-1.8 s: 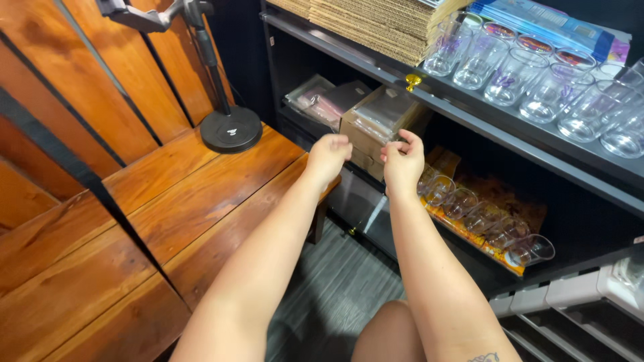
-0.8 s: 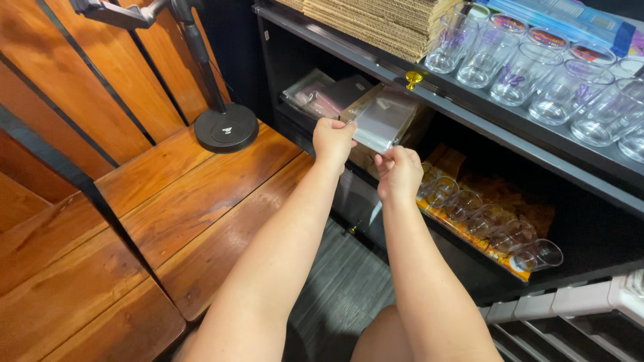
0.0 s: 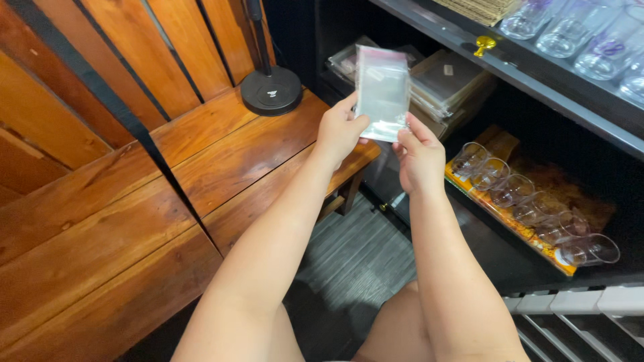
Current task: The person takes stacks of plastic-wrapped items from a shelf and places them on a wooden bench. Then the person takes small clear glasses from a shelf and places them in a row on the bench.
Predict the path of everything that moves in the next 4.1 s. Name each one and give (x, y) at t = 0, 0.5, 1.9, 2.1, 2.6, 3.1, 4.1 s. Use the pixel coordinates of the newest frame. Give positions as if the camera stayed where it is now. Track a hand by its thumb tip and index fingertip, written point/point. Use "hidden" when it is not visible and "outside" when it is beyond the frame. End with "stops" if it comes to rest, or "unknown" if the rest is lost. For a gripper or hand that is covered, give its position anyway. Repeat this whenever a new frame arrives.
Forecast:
pack of clear plastic bags: (382, 94) (281, 146) (280, 166) (280, 166) (283, 166) (286, 165) (288, 171)
left hand: (367, 119)/(358, 94) (286, 176)/(266, 151) (293, 207)/(290, 201) (293, 208)/(290, 201) (294, 209)/(292, 201) (312, 198)/(305, 185) (438, 112)/(418, 106)
right hand: (398, 131)/(407, 115) (314, 167)/(313, 150) (310, 198)/(306, 194) (311, 199)/(307, 194) (313, 200)/(309, 193) (347, 171)/(349, 157) (447, 113)/(449, 108)

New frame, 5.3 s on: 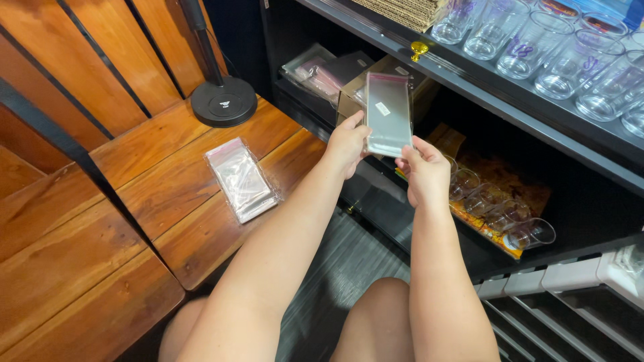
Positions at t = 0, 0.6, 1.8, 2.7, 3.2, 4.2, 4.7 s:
pack of clear plastic bags: (388, 114) (351, 117) (235, 171) stops
left hand: (372, 130)/(362, 111) (337, 143)/(328, 116) (237, 200)/(218, 181) (242, 203)/(231, 194) (246, 201)/(233, 191) (320, 136)/(318, 131) (365, 107)/(351, 80)
right hand: (406, 149)/(413, 141) (372, 157)/(381, 144) (264, 196)/(269, 183) (262, 207)/(268, 188) (262, 210)/(269, 190) (362, 135)/(368, 127) (389, 116)/(407, 112)

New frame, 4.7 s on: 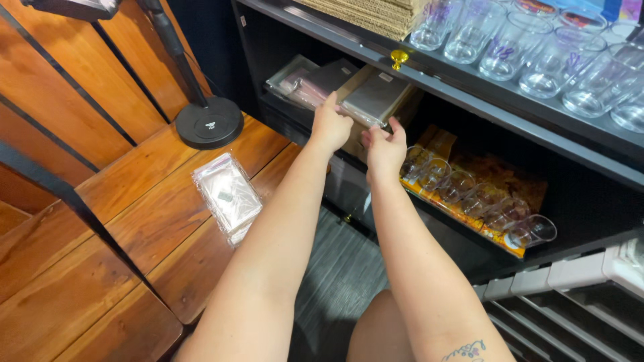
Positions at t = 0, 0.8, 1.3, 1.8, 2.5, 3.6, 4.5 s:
pack of clear plastic bags: (375, 96) (374, 103) (369, 117) (345, 135) (278, 163) (223, 201) (221, 202)
left hand: (348, 119)/(332, 94) (349, 113)/(345, 116) (336, 134)/(331, 131) (324, 146)/(316, 131) (271, 181)/(257, 165) (238, 222)/(215, 209) (235, 232)/(215, 219)
right hand: (374, 127)/(392, 121) (382, 128)/(385, 135) (369, 150)/(382, 146) (354, 173)/(364, 164) (306, 191)/(313, 177) (258, 219)/(260, 206) (260, 220)/(260, 209)

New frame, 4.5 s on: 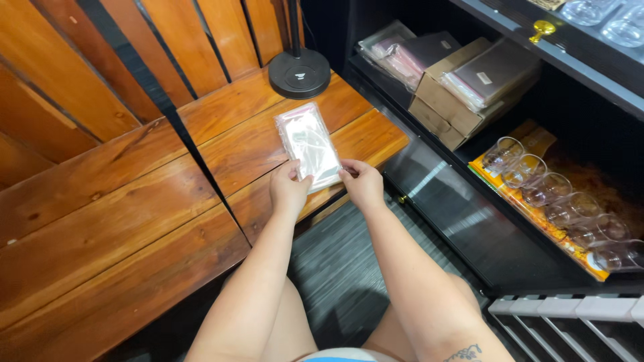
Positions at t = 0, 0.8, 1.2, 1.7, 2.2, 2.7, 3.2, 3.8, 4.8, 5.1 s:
pack of clear plastic bags: (491, 72) (491, 72) (491, 72) (491, 72) (491, 72) (487, 75) (485, 75) (486, 85) (448, 118) (436, 121)
left hand: (312, 179)/(296, 163) (313, 180)/(298, 164) (314, 181)/(299, 165) (314, 174)/(303, 161) (426, 95)/(428, 89) (451, 98)/(444, 69) (446, 95)/(443, 75) (445, 97)/(446, 93) (413, 139)/(409, 124) (403, 147)/(404, 129)
right hand: (339, 173)/(340, 163) (342, 172)/(341, 164) (346, 175)/(342, 163) (345, 172)/(342, 162) (461, 123)/(468, 117) (468, 115)/(489, 106) (471, 115)/(487, 105) (495, 114)/(488, 127) (443, 167)/(455, 158) (435, 171)/(445, 159)

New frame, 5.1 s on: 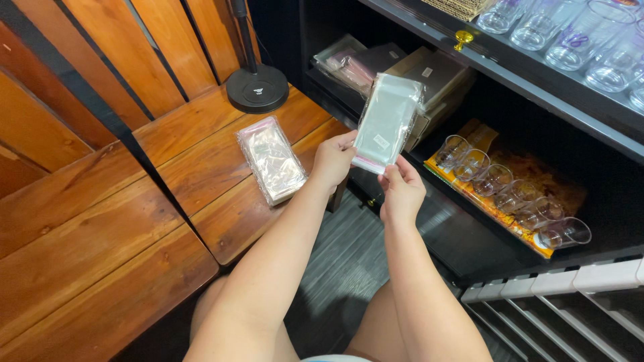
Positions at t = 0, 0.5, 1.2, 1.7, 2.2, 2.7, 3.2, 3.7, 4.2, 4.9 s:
pack of clear plastic bags: (386, 123) (328, 131) (265, 151) (269, 156) stops
left hand: (357, 148)/(356, 132) (312, 163)/(306, 144) (271, 186)/(256, 171) (275, 190)/(258, 177) (276, 189)/(257, 177) (274, 190)/(255, 176) (276, 190)/(258, 177) (282, 184)/(261, 176) (368, 125)/(368, 115) (408, 98)/(393, 77)
right hand: (388, 168)/(397, 157) (346, 170)/(351, 157) (296, 172)/(295, 161) (302, 176)/(303, 166) (300, 180)/(299, 168) (300, 180)/(299, 167) (301, 180)/(299, 167) (308, 179)/(307, 169) (407, 130)/(409, 122) (421, 115)/(435, 107)

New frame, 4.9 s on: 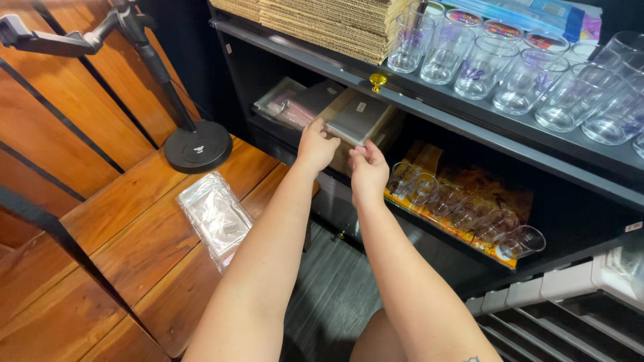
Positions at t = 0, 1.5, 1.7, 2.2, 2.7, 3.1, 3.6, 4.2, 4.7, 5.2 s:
pack of clear plastic bags: (357, 116) (337, 148) (335, 152) (334, 159) (274, 172) (214, 202) (214, 217) stops
left hand: (338, 139)/(321, 121) (312, 174)/(302, 170) (312, 185)/(305, 169) (309, 196)/(303, 178) (257, 215)/(247, 198) (217, 247)/(199, 235) (224, 255)/(205, 246) stops
right hand: (354, 154)/(368, 143) (346, 185)/(355, 184) (344, 191)/(352, 187) (344, 200)/(352, 194) (298, 208)/(304, 198) (245, 226)/(248, 216) (247, 230)/(247, 222) (250, 235)/(250, 225) (255, 235)/(253, 224) (256, 237)/(253, 225)

